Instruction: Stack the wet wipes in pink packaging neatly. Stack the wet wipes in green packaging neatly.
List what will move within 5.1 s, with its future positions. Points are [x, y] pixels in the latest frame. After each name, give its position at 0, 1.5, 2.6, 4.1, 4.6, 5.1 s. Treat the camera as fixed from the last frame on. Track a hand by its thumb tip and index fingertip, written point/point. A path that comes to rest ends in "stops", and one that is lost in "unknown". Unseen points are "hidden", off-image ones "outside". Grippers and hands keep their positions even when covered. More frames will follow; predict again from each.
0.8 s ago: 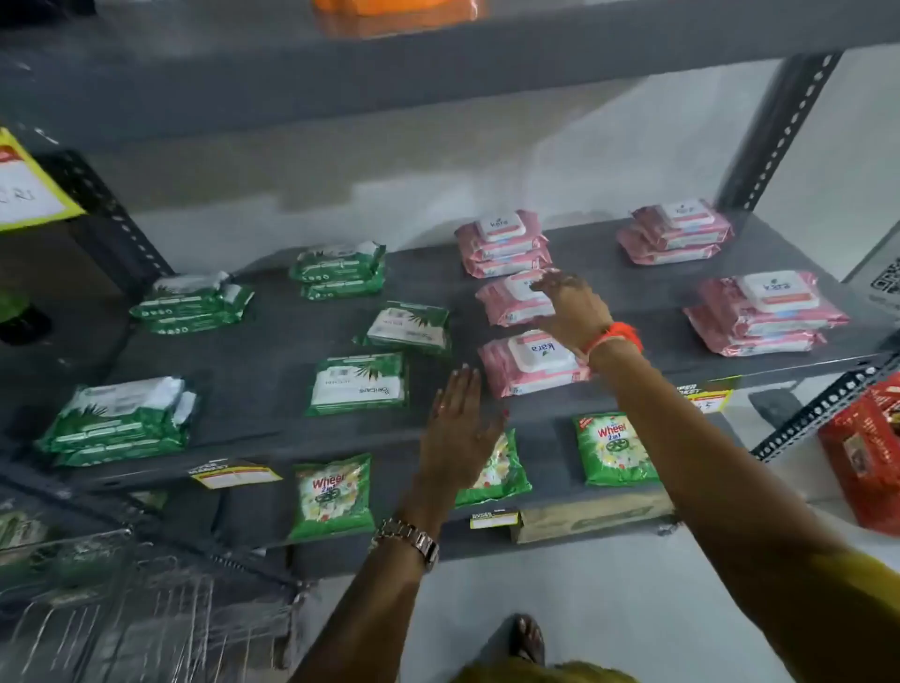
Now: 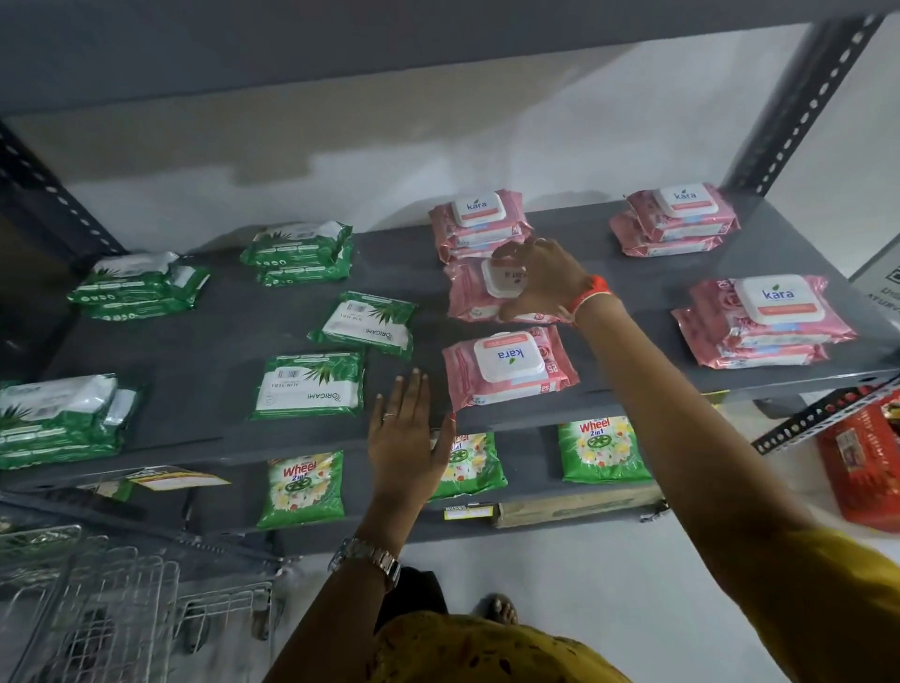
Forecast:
pink Kara wet wipes pack: [498, 287] [503, 324] stops
green Origami wet wipes pack: [367, 324] [367, 324] [367, 324] [288, 374] [304, 370] [290, 368]
green Origami wet wipes pack: [309, 386] [309, 386] [309, 386] [309, 386] [315, 401] [291, 404]
left hand: [448, 413]/[422, 376] [480, 313]/[452, 322] [478, 286]/[474, 344] [235, 427]/[212, 392] [295, 329]/[303, 339] [273, 369]/[258, 391]
right hand: [494, 314]/[495, 257] [534, 290]/[525, 303] [553, 294]/[557, 306] [293, 403]/[283, 335] [255, 403]/[296, 413] [320, 336]/[331, 345]

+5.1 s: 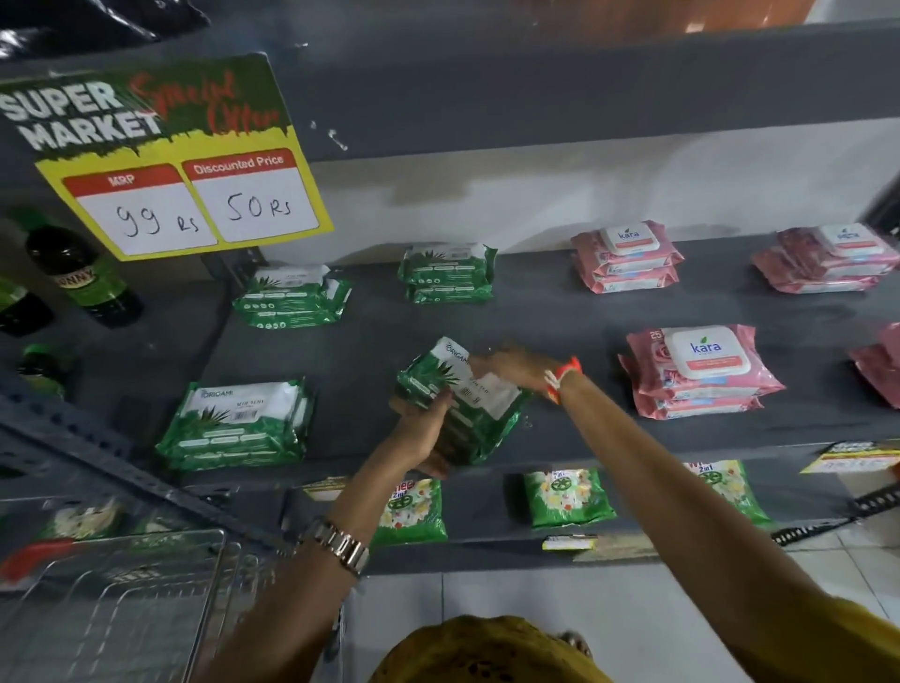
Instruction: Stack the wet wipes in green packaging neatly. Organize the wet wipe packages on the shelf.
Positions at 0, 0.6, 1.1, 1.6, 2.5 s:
left hand: [450, 387]/[418, 407] [423, 351]/[420, 385] [407, 370]/[418, 392] [411, 383]/[393, 379] [508, 375]/[476, 339]
right hand: [519, 358]/[514, 366] [489, 396]/[516, 397] [497, 373]/[498, 357] [508, 369]/[520, 350] [662, 343]/[658, 325]

